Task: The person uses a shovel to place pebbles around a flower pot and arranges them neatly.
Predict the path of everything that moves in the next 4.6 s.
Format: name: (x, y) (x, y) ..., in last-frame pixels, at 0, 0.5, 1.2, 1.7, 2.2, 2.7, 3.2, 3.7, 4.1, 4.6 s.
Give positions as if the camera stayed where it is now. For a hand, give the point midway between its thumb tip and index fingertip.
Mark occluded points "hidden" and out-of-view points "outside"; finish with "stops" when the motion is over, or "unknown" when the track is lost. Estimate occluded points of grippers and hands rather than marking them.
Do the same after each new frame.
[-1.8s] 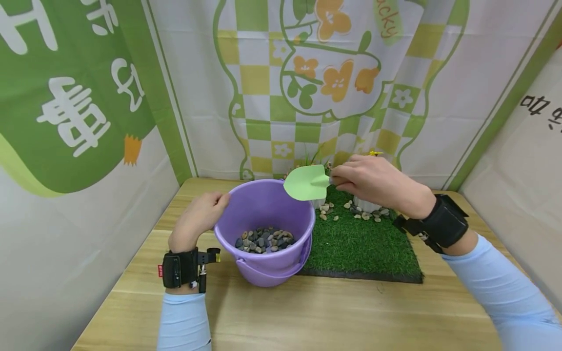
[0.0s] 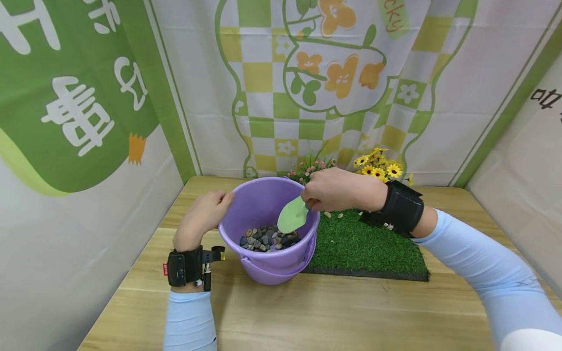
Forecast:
green shovel with wooden handle: (296, 213) (286, 225) (281, 229) (278, 235) (275, 235) (274, 235) (272, 234) (267, 236) (264, 234) (263, 232)
right hand: (306, 205) (296, 212) (287, 221) (281, 227) (280, 229) (279, 230) (278, 229) (273, 232) (267, 234) (268, 230)

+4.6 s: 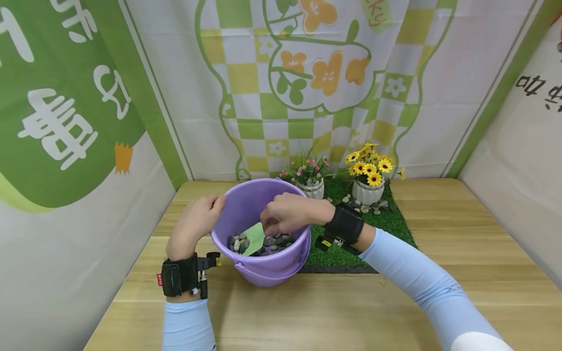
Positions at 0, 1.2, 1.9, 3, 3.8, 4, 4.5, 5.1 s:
green shovel with wooden handle: (256, 235) (253, 220) (255, 217) (277, 193) (298, 183) (302, 183) (316, 182) (323, 194)
scoop of pebbles: hidden (232, 221) (233, 219) (256, 192) (278, 181) (282, 180) (296, 178) (306, 191)
right hand: (260, 232) (261, 219) (264, 217) (287, 194) (304, 186) (307, 186) (321, 186) (327, 197)

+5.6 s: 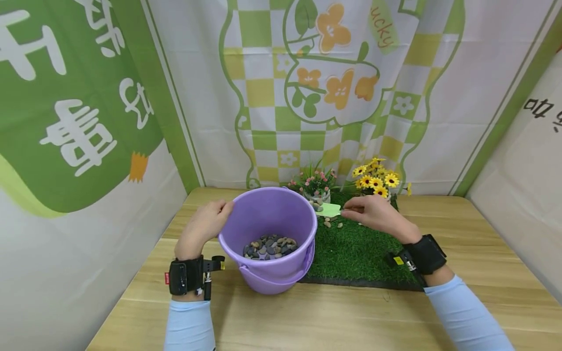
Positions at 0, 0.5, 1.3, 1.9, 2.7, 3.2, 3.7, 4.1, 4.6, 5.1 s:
green shovel with wooden handle: (330, 210) (329, 213) (329, 219) (335, 221) (340, 219) (343, 220) (356, 219) (373, 223) (399, 226) (421, 231)
scoop of pebbles: (317, 206) (318, 210) (320, 219) hidden hidden hidden hidden hidden hidden hidden
right hand: (334, 213) (331, 215) (329, 222) (336, 222) (343, 222) (346, 224) (358, 225) (374, 231) (399, 234) (420, 239)

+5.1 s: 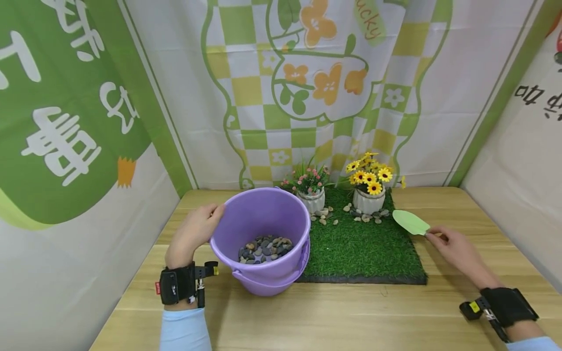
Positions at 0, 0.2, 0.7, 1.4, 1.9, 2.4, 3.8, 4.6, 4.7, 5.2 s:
green shovel with wooden handle: (416, 225) (424, 226) (435, 223) (435, 226) stops
right hand: (415, 233) (423, 233) (434, 229) (433, 233) (430, 236) (434, 231) (361, 213) (302, 201) (299, 201) (294, 204)

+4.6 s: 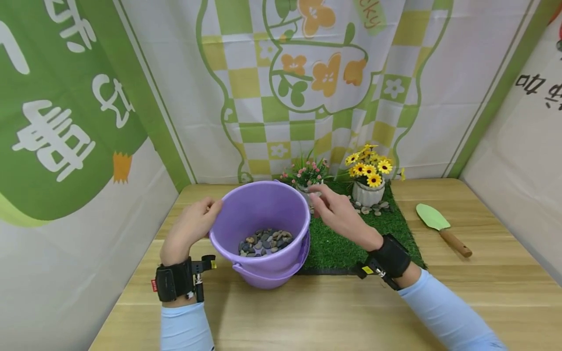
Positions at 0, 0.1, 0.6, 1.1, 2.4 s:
purple plastic bucket: (261, 234) (261, 234) (260, 233) (254, 230) (223, 201)
left hand: (217, 206) (216, 206) (216, 207) (210, 199) (187, 174)
right hand: (302, 195) (299, 195) (293, 198) (288, 190) (250, 171)

